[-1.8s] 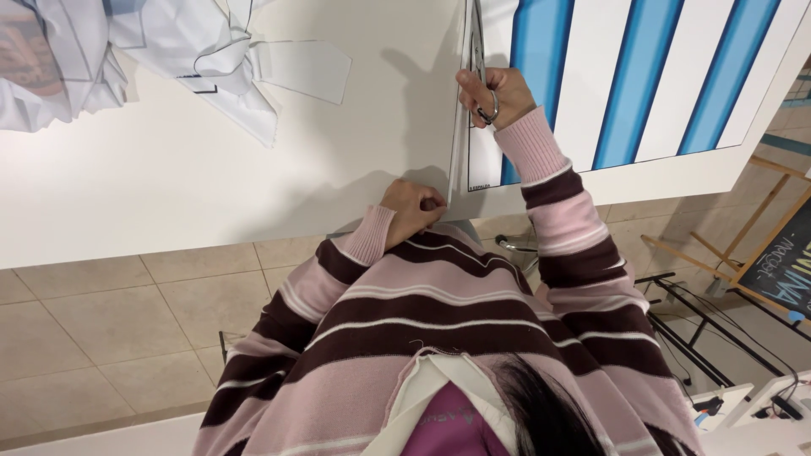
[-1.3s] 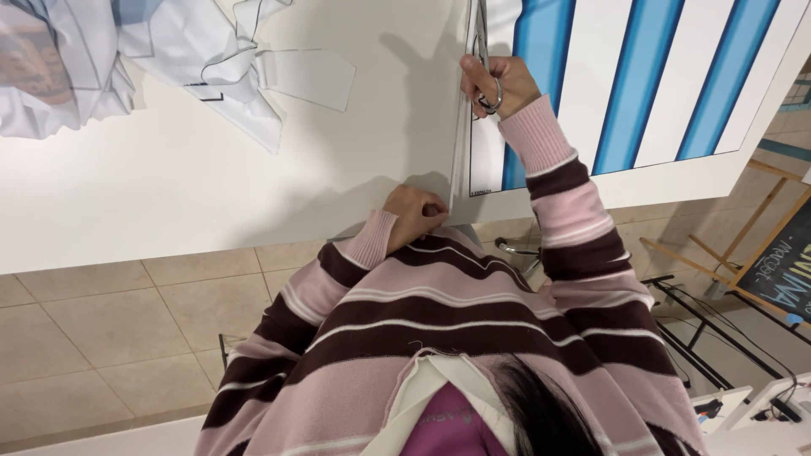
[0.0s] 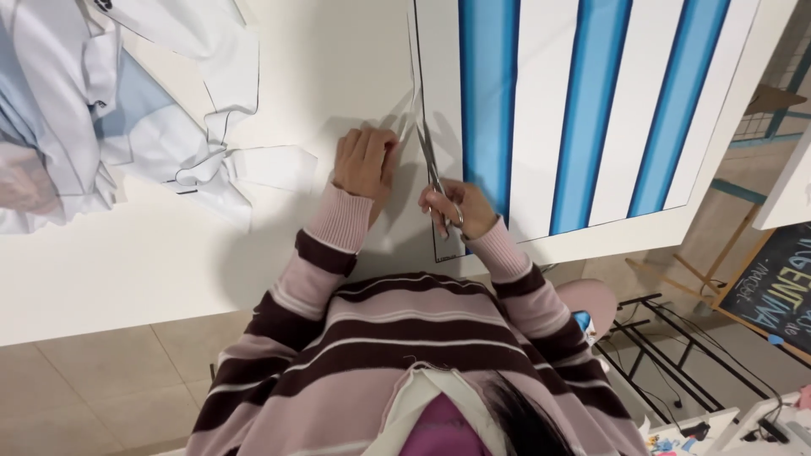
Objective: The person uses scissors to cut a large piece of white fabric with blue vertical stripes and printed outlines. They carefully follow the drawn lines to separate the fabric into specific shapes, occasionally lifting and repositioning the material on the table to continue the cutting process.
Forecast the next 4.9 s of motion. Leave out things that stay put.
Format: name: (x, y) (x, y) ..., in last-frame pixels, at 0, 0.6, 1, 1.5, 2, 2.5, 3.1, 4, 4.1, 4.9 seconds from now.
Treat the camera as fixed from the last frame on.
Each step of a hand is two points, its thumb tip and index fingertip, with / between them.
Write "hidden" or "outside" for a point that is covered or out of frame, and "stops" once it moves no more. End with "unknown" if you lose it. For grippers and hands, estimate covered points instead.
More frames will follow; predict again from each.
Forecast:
metal scissors: (435, 180) (426, 120) (425, 114) (424, 98) (424, 77) (424, 70) (427, 47) (430, 19) (430, 10) (336, 99)
thin white fabric strip: (408, 114) (406, 103) (403, 96) (405, 95) (404, 89) (402, 85) (403, 90) (406, 73) (408, 74) hidden
left hand: (394, 145)/(391, 139) (389, 145)/(386, 136) (389, 147)/(388, 137) (387, 148)/(388, 140) (387, 151)/(388, 142) (389, 152)/(390, 143) (391, 153)/(392, 145) (393, 155)/(396, 146) (394, 157)/(396, 147) (230, 83)/(149, 34)
right hand: (427, 191)/(426, 205) (407, 132)/(416, 153) (403, 125)/(417, 148) (401, 106)/(415, 136) (401, 82)/(411, 117) (400, 76)/(417, 111) (400, 51)/(423, 91) (404, 26)/(427, 67) (403, 16)/(425, 60) (343, 138)/(344, 100)

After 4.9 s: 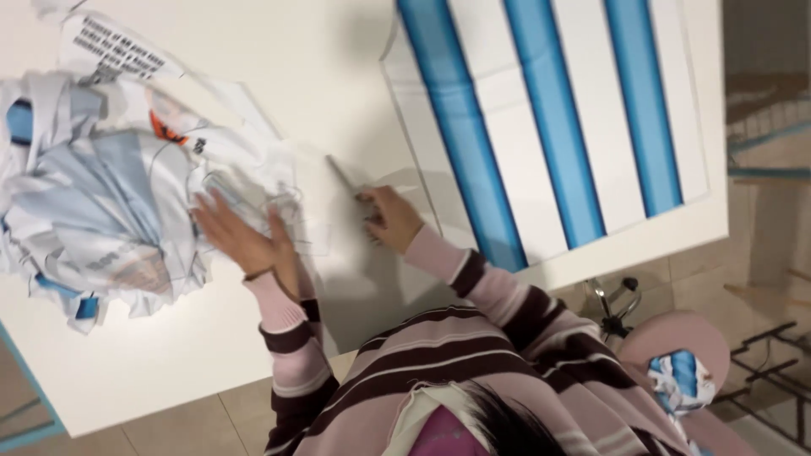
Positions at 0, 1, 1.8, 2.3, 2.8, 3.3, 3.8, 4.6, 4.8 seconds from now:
metal scissors: (356, 195) (333, 157) (333, 157) hidden hidden hidden hidden (471, 173) (470, 166)
blue-striped jersey back panel: (545, 108) (578, 56) outside (774, 355) (805, 376) (685, 284) (678, 290) hidden hidden
left hand: (273, 206)/(217, 190) (406, 103)/(400, 102) (765, 162)/(800, 126) (711, 321)/(754, 323) (729, 312)/(765, 302) (622, 269)/(628, 245) (620, 269)/(618, 245) (479, 241)/(464, 223) (437, 206)/(408, 184)
right hand: (367, 224)/(362, 194) (643, 42)/(652, 37) outside (687, 362)/(706, 343) (667, 381)/(665, 365) (727, 298)/(725, 295) (643, 284)/(643, 282) (460, 181)/(469, 151) (464, 175)/(469, 157)

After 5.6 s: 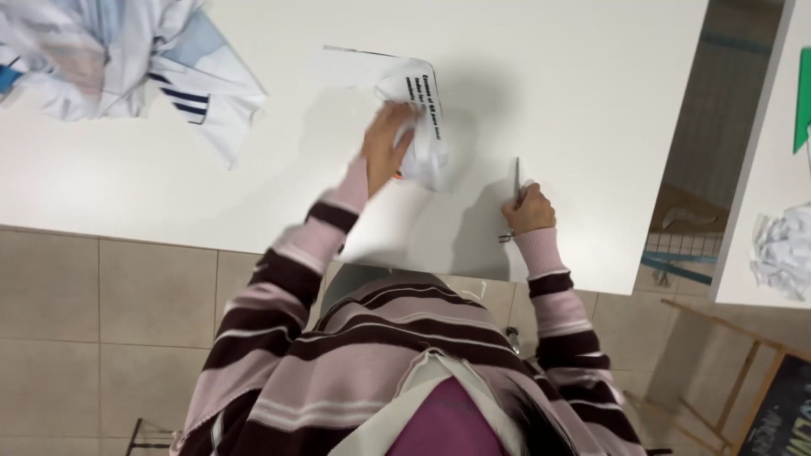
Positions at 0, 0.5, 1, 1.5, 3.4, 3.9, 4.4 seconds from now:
metal scissors: (517, 196) (607, 319) (665, 435) (782, 345) hidden hidden hidden
large fabric sheet printed with jersey patterns: (108, 53) (108, 53) hidden hidden (396, 153) (396, 85) (397, 103)
white fabric offcut with orange logo and text: (416, 120) (512, 252) (624, 360) (699, 307) hidden hidden hidden
left hand: (411, 144)/(421, 122) (507, 260)/(532, 242) (626, 361)/(625, 353) (637, 301)/(642, 294) (181, 193)/(188, 178) (288, 300)/(294, 285) (8, 155)/(19, 123)
right hand: (510, 206)/(523, 205) (578, 301)/(577, 301) (611, 395)/(628, 395) (729, 311)/(728, 329) unknown

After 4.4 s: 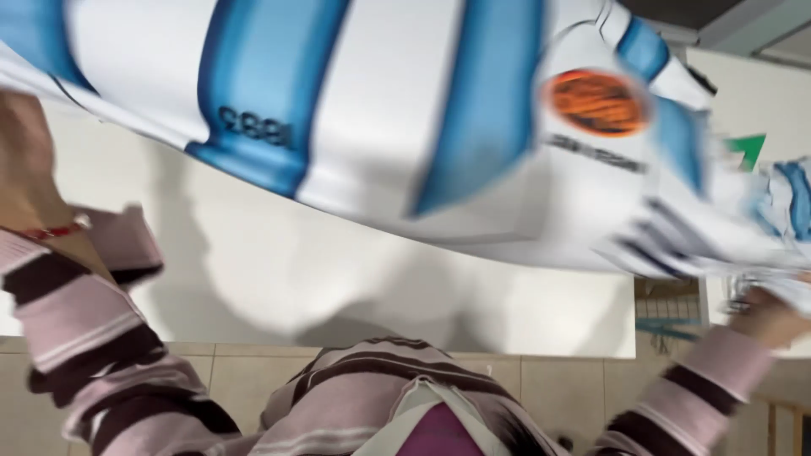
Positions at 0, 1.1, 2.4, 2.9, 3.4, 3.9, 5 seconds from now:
metal scissors: hidden (636, 336) (696, 374) (704, 379) (736, 204) (747, 225) (585, 265)
large fabric sheet printed with jersey patterns: (405, 114) (437, 186) (419, 193) (429, 187) (462, 100) (444, 103) (404, 185)
left hand: (2, 82)/(26, 56) (242, 184)/(254, 175) (186, 206)/(216, 203) (137, 157)/(173, 144) unknown
right hand: (758, 278)/(754, 274) (630, 322)/(622, 337) (686, 343)/(681, 346) (712, 357)/(705, 360) (776, 191)/(756, 204) outside/(786, 202) (586, 276)/(588, 259)

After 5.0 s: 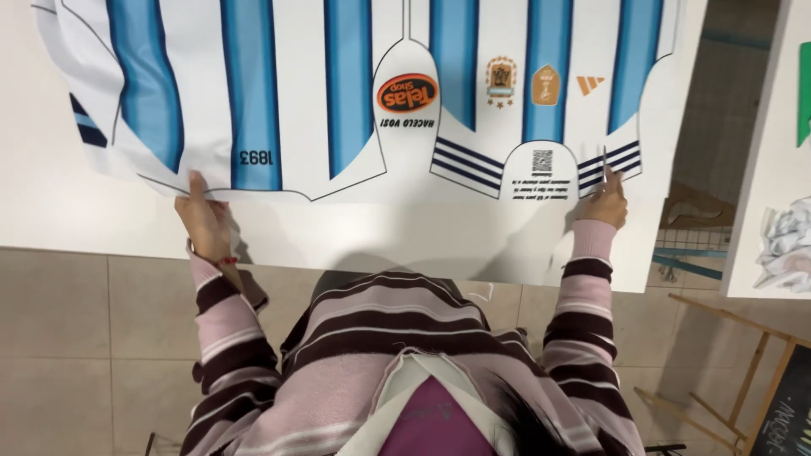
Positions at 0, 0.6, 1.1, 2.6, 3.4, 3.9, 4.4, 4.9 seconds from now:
metal scissors: (606, 175) (640, 213) (442, 272) (395, 251) (397, 248) (401, 240) (402, 243) (405, 230)
large fabric sheet printed with jersey patterns: (380, 89) (385, 134) (355, 150) (325, 167) stops
left hand: (193, 173)/(206, 179) (196, 210)/(208, 209) (359, 220)/(362, 241) (378, 234)/(385, 246) (379, 234)/(384, 248) (381, 237)/(373, 260) stops
right hand: (605, 187)/(610, 167) (625, 218)/(632, 207) (440, 291)/(437, 266) (378, 261)/(379, 277) (376, 257)/(377, 273) (383, 248)/(382, 266) (383, 254)/(387, 270) (389, 241)/(393, 259)

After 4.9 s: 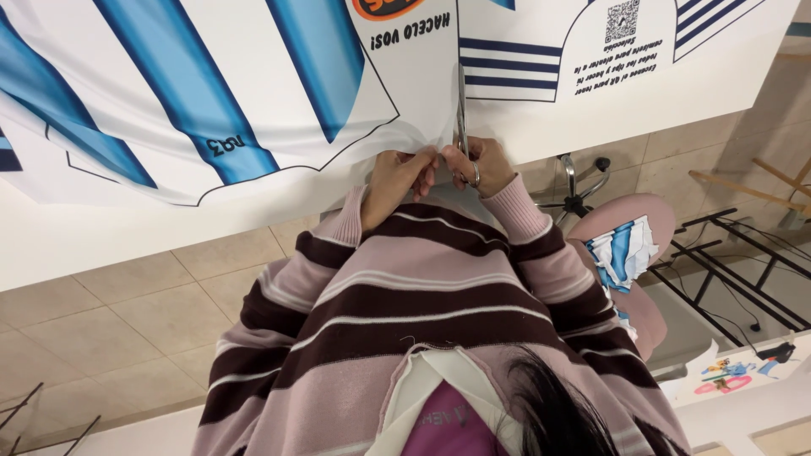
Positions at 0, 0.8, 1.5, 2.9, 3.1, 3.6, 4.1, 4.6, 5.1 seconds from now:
metal scissors: (463, 129) (465, 122) (466, 117) (468, 80) (471, 79) (473, 67) (474, 57) (474, 45) (478, 35)
left hand: (432, 150)/(433, 173) (431, 152)/(433, 176) (431, 153)/(433, 175) (431, 159)/(434, 183) (431, 159)/(434, 183) (429, 161)/(433, 185) (428, 164)/(431, 185) stops
right hand: (445, 149)/(452, 168) (447, 140)/(453, 158) (447, 135)/(457, 155) (450, 96)/(464, 126) (452, 99)/(467, 125) (458, 88)/(468, 120) (458, 78)/(474, 107) (459, 64)/(470, 95) (461, 61)/(477, 83)

